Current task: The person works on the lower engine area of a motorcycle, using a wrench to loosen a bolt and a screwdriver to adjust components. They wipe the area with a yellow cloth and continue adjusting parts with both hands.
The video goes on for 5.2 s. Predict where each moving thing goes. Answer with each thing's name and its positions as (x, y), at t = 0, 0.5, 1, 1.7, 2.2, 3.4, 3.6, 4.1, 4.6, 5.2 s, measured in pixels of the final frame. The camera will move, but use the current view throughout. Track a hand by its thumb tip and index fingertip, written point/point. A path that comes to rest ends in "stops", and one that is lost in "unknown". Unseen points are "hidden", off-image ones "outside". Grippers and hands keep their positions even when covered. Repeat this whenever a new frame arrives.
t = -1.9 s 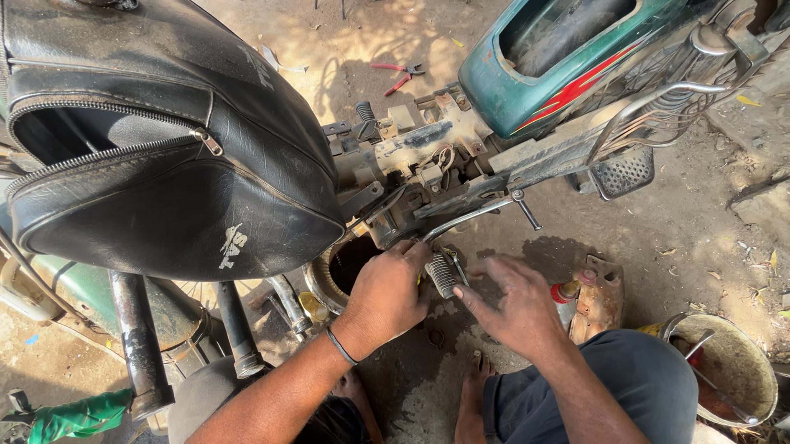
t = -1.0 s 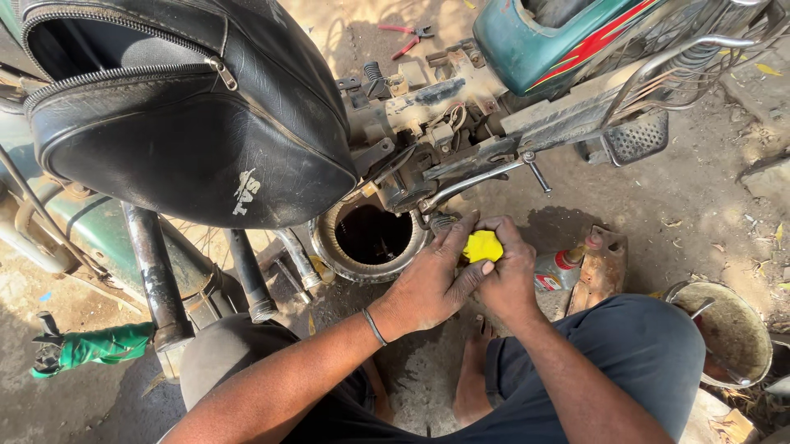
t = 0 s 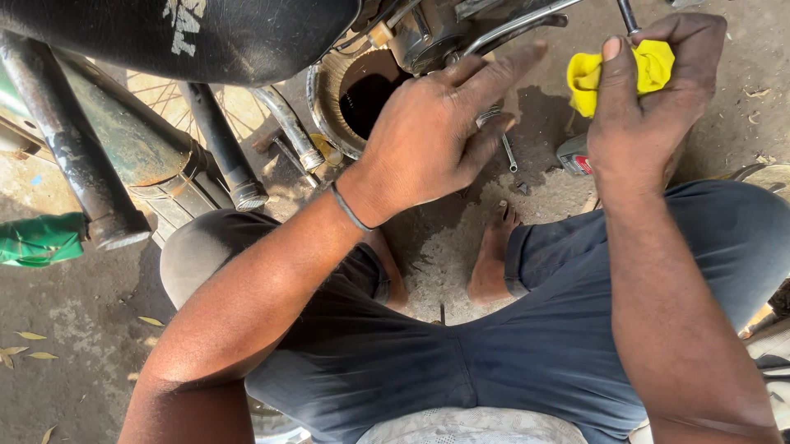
yellow cloth: (617, 72) (456, 109) (348, 76) (380, 115) (383, 91) (434, 268) stops
silver wrench: (506, 144) (506, 144) (506, 144) (506, 144) (506, 144) (506, 144) (510, 96) (631, 84) (617, 168) (377, 170)
left hand: (499, 133)/(530, 50) (448, 115)/(467, 77) (380, 106)/(356, 112) (385, 104)/(399, 91) (384, 71)/(393, 54) (435, 225)/(433, 203) (423, 221)/(424, 208) (423, 204)/(424, 194) (502, 16)/(513, 4) (388, 72)/(392, 87)
right hand: (610, 57)/(634, 49) (520, 124)/(531, 88) (642, 259)/(640, 263) (644, 267)/(648, 265) (709, 207)/(739, 205) (498, 153)/(522, 128) (492, 148)/(512, 134) (509, 161)/(519, 159) (590, 78)/(611, 67) (581, 122)/(594, 95)

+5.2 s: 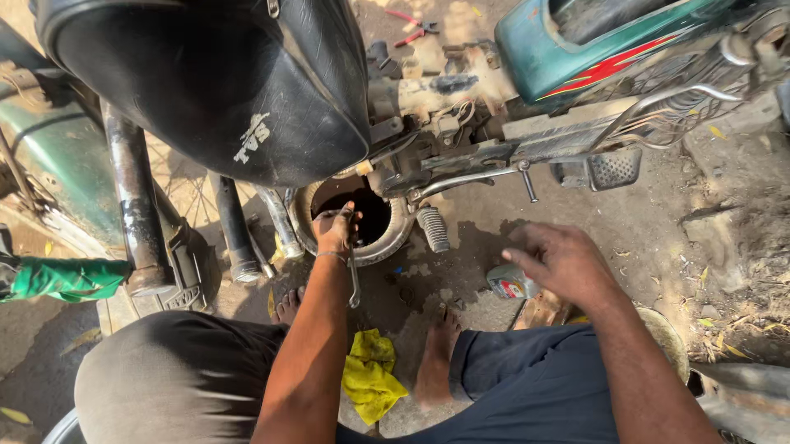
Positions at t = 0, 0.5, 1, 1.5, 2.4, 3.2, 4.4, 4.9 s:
silver wrench: (352, 268) (362, 230) (361, 229) (373, 225) (392, 235) (351, 223) (404, 222) (357, 221)
left hand: (357, 191)/(358, 203) (364, 172)/(369, 174) (357, 176)/(360, 171) (359, 174)/(365, 167) (367, 183)/(374, 180) (363, 186)/(374, 194) (363, 186)/(369, 182) (361, 188)/(372, 192)
right hand: (505, 255)/(513, 237) (501, 242)/(509, 225) (503, 241)/(511, 228) (501, 241)/(509, 226) (500, 237)/(507, 224) (509, 238)/(515, 223) (494, 234)/(502, 221) (497, 235)/(506, 225)

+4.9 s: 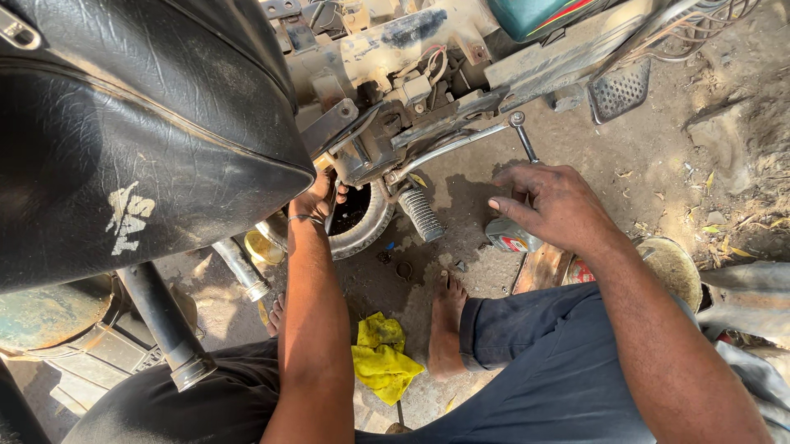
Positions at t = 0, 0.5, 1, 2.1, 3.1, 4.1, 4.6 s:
silver wrench: (332, 207) (383, 209) (330, 204) (328, 203) (332, 215) (328, 208) (388, 211)

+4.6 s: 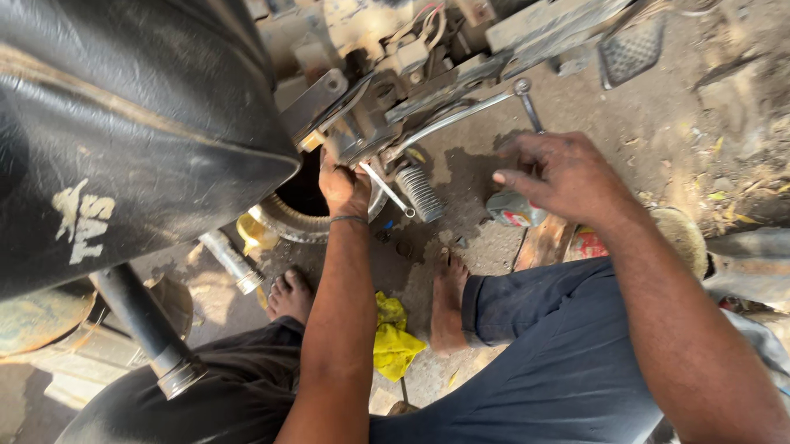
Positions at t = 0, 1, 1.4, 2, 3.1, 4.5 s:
silver wrench: (385, 187) (323, 187) (343, 204) (386, 182) (372, 185) (339, 199)
left hand: (328, 139)/(331, 124) (315, 125)/(331, 135) (292, 133)/(330, 140) (319, 133)/(320, 126) (319, 140)/(326, 128) (319, 133)/(332, 127)
right hand: (498, 179)/(506, 158) (503, 178)/(508, 153) (502, 179)/(506, 154) (500, 180)/(506, 154) (363, 201)/(375, 201) (319, 229)/(315, 235)

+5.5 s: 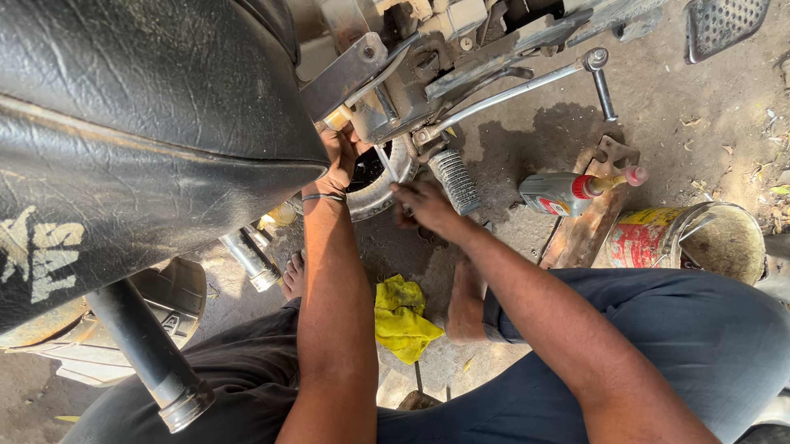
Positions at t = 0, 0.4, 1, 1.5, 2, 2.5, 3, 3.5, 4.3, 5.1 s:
silver wrench: (388, 166) (381, 181) (399, 149) (367, 183) (391, 155) (364, 175) (377, 166) (383, 164) hidden hidden
left hand: (341, 103)/(362, 94) (332, 101)/(351, 82) (342, 97)/(350, 97) (340, 94)/(362, 84) (343, 100)/(348, 94) (342, 96)/(356, 89) (331, 104)/(355, 84) (335, 96)/(355, 91) (327, 96)/(345, 90) (330, 106)/(349, 97)
right hand: (372, 173)/(377, 206) (360, 168)/(353, 189) (378, 146)/(392, 175) (341, 176)/(332, 201) (374, 149)/(386, 182) (331, 176)/(332, 185) (353, 202)/(367, 192) (363, 191)/(378, 182) (339, 176)/(321, 157) (338, 178)/(339, 139)

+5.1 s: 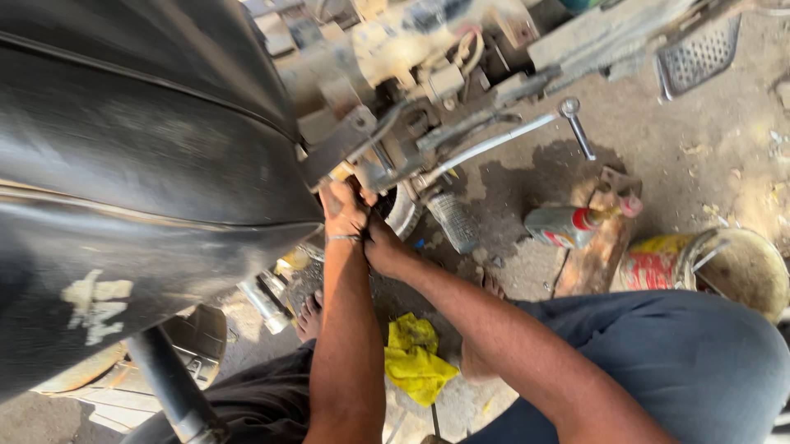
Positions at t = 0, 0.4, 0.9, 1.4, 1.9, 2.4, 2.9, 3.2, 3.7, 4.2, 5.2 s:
yellow cloth: (416, 359) (416, 359) (416, 359) (416, 359) (416, 359) (416, 359) (416, 359) (416, 359) (416, 359) (416, 359) (600, 332)
silver wrench: hidden (367, 223) (367, 222) (375, 226) (379, 216) (373, 246) hidden hidden hidden (407, 234) hidden
left hand: (338, 160)/(354, 151) (350, 162)/(360, 159) (341, 164)/(344, 139) (338, 164)/(363, 159) (347, 157)/(364, 153) (345, 151)/(367, 149) (340, 159)/(353, 157) (347, 156)/(354, 155) (341, 155)/(358, 154) (382, 183)/(399, 200) (581, 254)/(596, 197)
right hand: (346, 225)/(347, 190) (346, 222)/(343, 208) (353, 244)/(340, 228) (359, 225)/(353, 205) (372, 224)/(367, 234) (364, 214)/(349, 210) (364, 224)/(349, 214) (373, 221)/(358, 220) (371, 212)/(366, 219) (401, 246)/(396, 260) (596, 163)/(572, 163)

